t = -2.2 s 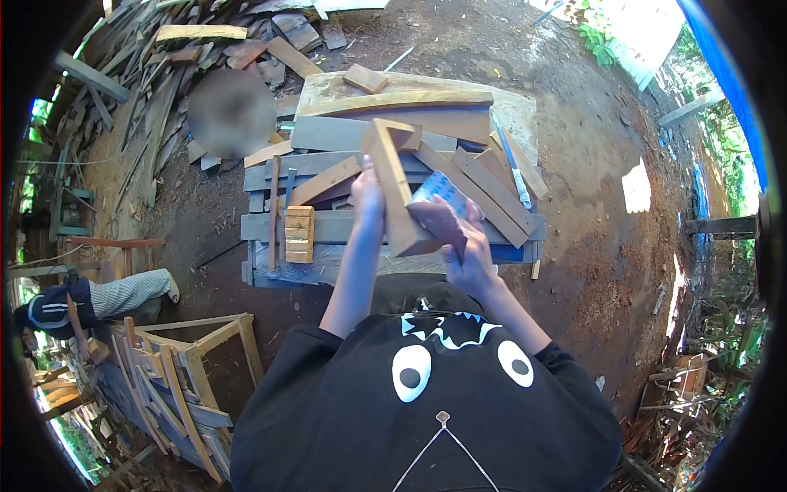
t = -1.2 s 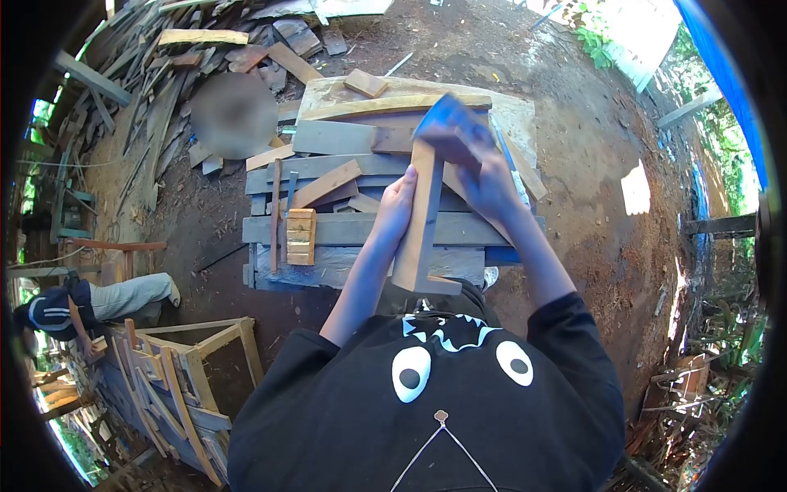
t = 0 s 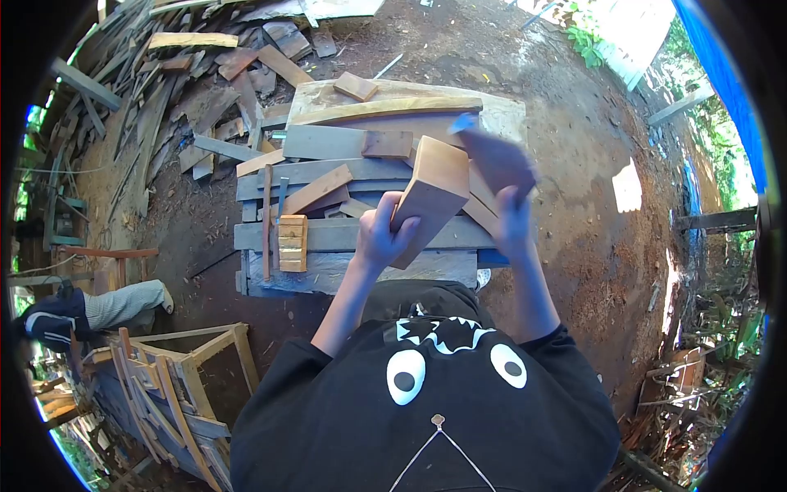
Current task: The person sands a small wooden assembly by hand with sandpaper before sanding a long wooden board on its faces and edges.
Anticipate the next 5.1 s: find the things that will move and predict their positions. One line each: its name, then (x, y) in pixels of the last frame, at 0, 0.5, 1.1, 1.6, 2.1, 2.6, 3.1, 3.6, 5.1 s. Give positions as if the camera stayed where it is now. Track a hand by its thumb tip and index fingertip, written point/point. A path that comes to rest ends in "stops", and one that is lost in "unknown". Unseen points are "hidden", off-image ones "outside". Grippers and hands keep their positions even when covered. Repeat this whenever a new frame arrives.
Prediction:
small wooden assembly: (430, 197) (431, 207) (368, 185) (383, 192) (380, 187) (374, 187) (366, 183) (355, 181) (327, 207)
folded brown sandpaper with blue back: (494, 156) (471, 149) (491, 191) (435, 212) (427, 218) (462, 201) (458, 211) (438, 231) (496, 260)
left hand: (420, 215)/(406, 199) (420, 211)/(410, 199) (338, 172)/(379, 151) (351, 182)/(387, 168) (344, 181)/(385, 163) (336, 187)/(384, 158) (331, 187)/(383, 154) (330, 194)/(369, 163) (329, 189)/(327, 197)
right hand: (495, 181)/(480, 188) (479, 164)/(477, 179) (510, 190)/(494, 190) (423, 240)/(426, 207) (419, 251)/(414, 216) (442, 239)/(437, 203) (439, 251)/(431, 215) (435, 259)/(430, 220) (503, 261)/(491, 264)

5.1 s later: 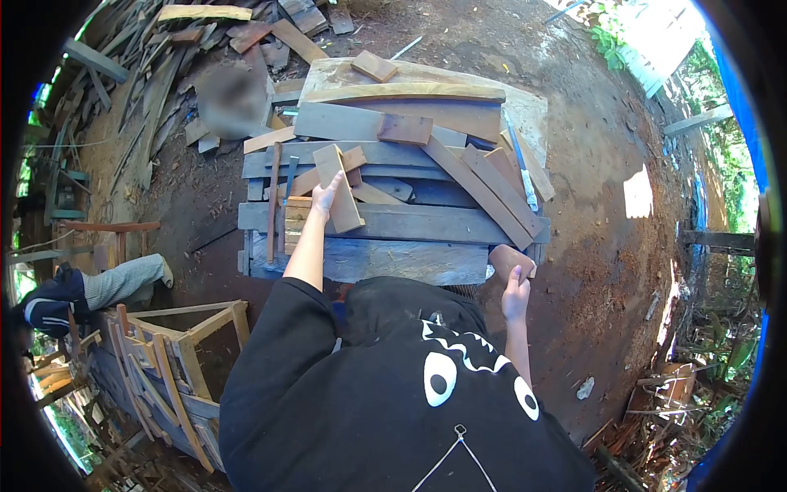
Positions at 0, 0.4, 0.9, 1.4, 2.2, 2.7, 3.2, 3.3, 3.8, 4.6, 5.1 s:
small wooden assembly: (338, 191) (345, 180) stops
folded brown sandpaper with blue back: (512, 262) (503, 264) (514, 278) (540, 309) (530, 284) (516, 271) (504, 253) (499, 255) (469, 269) (470, 222) (477, 214)
long wooden board: (477, 191) (477, 191) (477, 191) (481, 195) (427, 226) (393, 273) (417, 275) (419, 275) (521, 322) (506, 207) (514, 198)
left hand: (342, 173)/(339, 180) (358, 173)/(334, 170) (380, 163)/(362, 151) (471, 172)/(461, 184) (435, 183)/(466, 200) (415, 228)/(432, 251) (418, 256)/(447, 262) (416, 256)/(445, 260) (485, 325)/(467, 295) (467, 225)/(451, 212) (480, 222)/(461, 208)
right hand: (519, 265)/(506, 266) (511, 267)/(498, 274) (520, 281)/(506, 293) (544, 310)/(532, 316) (534, 286)/(521, 297) (521, 272)/(509, 283) (513, 264)/(499, 277) (508, 267)/(493, 277) (476, 278)/(459, 279) (474, 236)/(468, 221) (474, 225)/(465, 223)

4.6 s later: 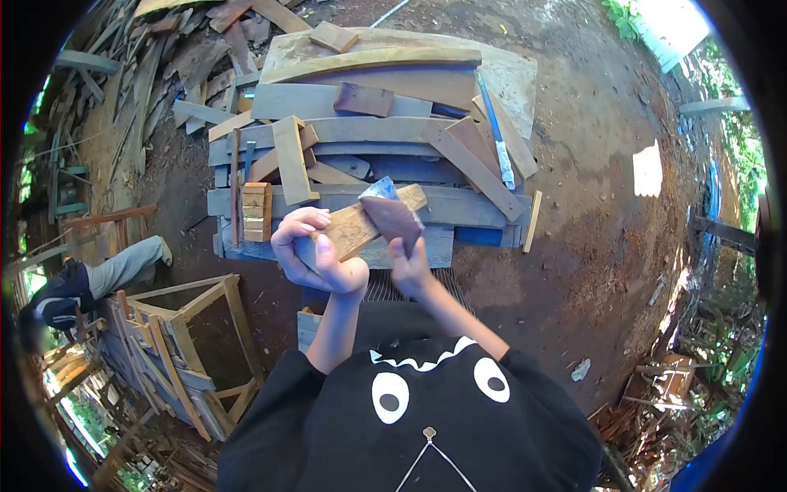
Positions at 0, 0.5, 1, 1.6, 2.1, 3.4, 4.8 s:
folded brown sandpaper with blue back: (392, 215) (425, 197) (413, 205) (429, 201) (406, 203) (424, 195) (426, 186)
long wooden board: (357, 226) (374, 208) (404, 227) (411, 232) (395, 227) (384, 204) (369, 229)
left hand: (326, 242)/(309, 227) (341, 238)/(319, 223) (384, 258)/(358, 243) (352, 265)/(329, 249) (337, 259)/(317, 240) (310, 243)/(293, 227) (353, 274)/(331, 252)
right hand: (396, 232)/(392, 213) (418, 210)/(411, 207) (416, 222)/(412, 208) (418, 216)/(414, 203) (409, 221)/(404, 212) (420, 205)/(417, 201) (427, 193)/(420, 200)

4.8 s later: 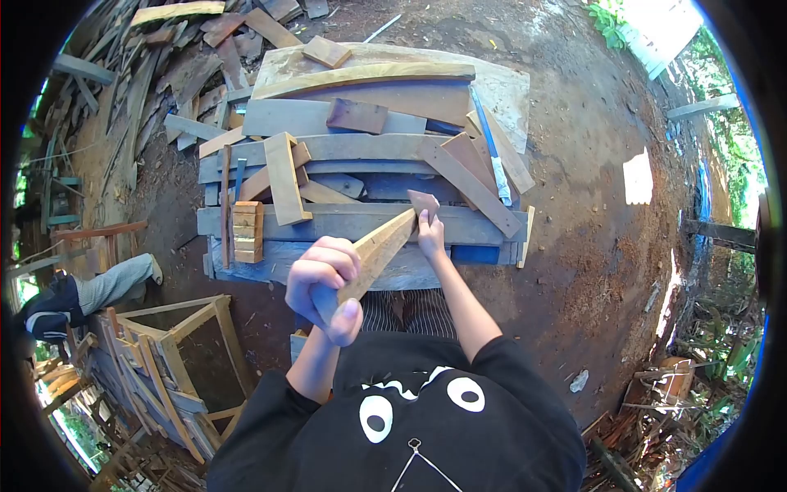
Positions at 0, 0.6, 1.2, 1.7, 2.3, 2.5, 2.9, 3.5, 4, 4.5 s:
folded brown sandpaper with blue back: (423, 204) (392, 226) (424, 207) (398, 210) (409, 222) (413, 209) (415, 206) (388, 230) (390, 229) (407, 226)
long wooden board: (375, 252) (370, 253) (379, 254) (378, 257) (387, 251) (385, 239) (392, 238) (386, 251) (394, 255) (393, 263)
left hand: (356, 301)/(330, 278) (350, 303)/(326, 278) (341, 312)/(319, 288) (347, 314)/(325, 287) (361, 331)/(345, 303) (352, 316)/(336, 287) (354, 315)/(337, 282) (358, 319)/(340, 285) (365, 319)/(346, 289) (373, 327)/(349, 298)
right hand: (424, 212)/(417, 219) (397, 241)/(391, 223) (420, 215)/(416, 213) (403, 228)/(397, 216) (414, 239)/(411, 223) (414, 225)/(410, 217) (418, 217)/(410, 209) (402, 236)/(386, 221) (405, 237)/(383, 225) (412, 242)/(399, 222)

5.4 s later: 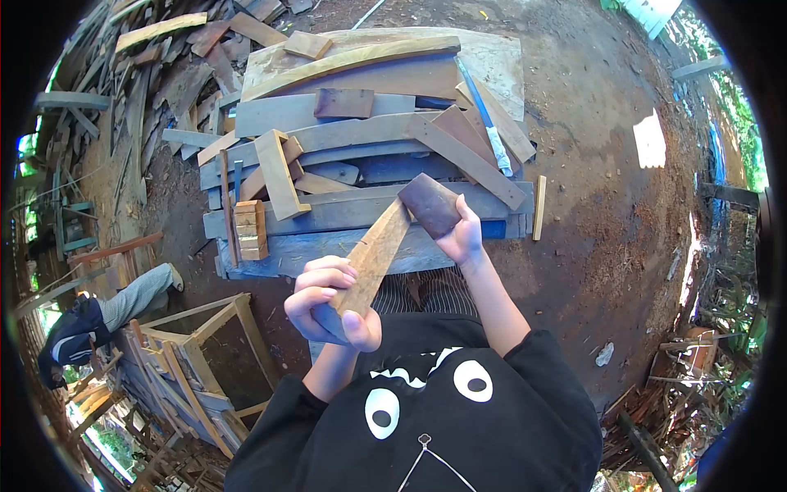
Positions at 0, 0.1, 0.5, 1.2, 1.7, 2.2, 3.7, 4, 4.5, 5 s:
folded brown sandpaper with blue back: (430, 205) (433, 207) (427, 211) (372, 231) (405, 203) (388, 208) (403, 207) (377, 228) (404, 208) (394, 207)
long wooden board: (373, 257) (372, 256) (366, 258) (341, 255) (337, 247) (331, 263) (320, 275) (306, 277) (317, 278) (314, 284)
left hand: (355, 314)/(324, 290) (354, 319)/(321, 288) (333, 307)/(320, 293) (300, 295)/(295, 273) (283, 293)/(279, 271) (295, 317)/(289, 289) (278, 328)/(273, 303) (267, 326)/(265, 300) (284, 339)/(280, 310) (285, 340)/(279, 310)
right hand: (461, 193)/(429, 188) (464, 195)/(431, 190) (462, 196)/(425, 192) (388, 247)/(375, 230) (402, 210)/(395, 208) (388, 223)/(381, 209) (396, 219)/(393, 211) (385, 244)/(379, 231) (398, 219)/(395, 215) (395, 216)/(391, 215)

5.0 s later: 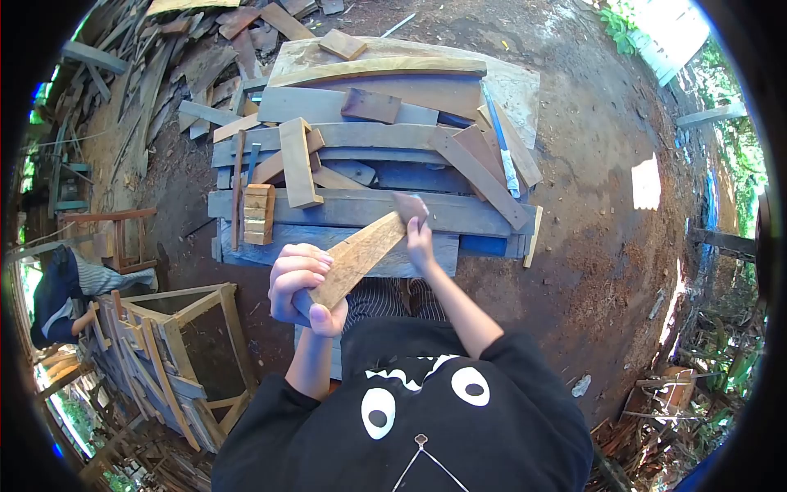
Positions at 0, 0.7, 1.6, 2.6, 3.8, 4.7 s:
folded brown sandpaper with blue back: (411, 209) (409, 206) (413, 207) (446, 236) (394, 217) (368, 224)
long wooden board: (359, 253) (336, 252) (418, 192) (315, 271) (316, 252) (319, 255)
left hand: (320, 307)/(315, 277) (273, 278)/(275, 244) (368, 112)/(368, 122) (285, 275)/(264, 266) (293, 269)/(272, 257) (316, 271)/(289, 262)
right hand: (412, 218)/(406, 217) (410, 210)/(406, 211) (423, 188)/(409, 189) (467, 225)/(452, 225) (388, 227)/(384, 221) (376, 232)/(368, 224)

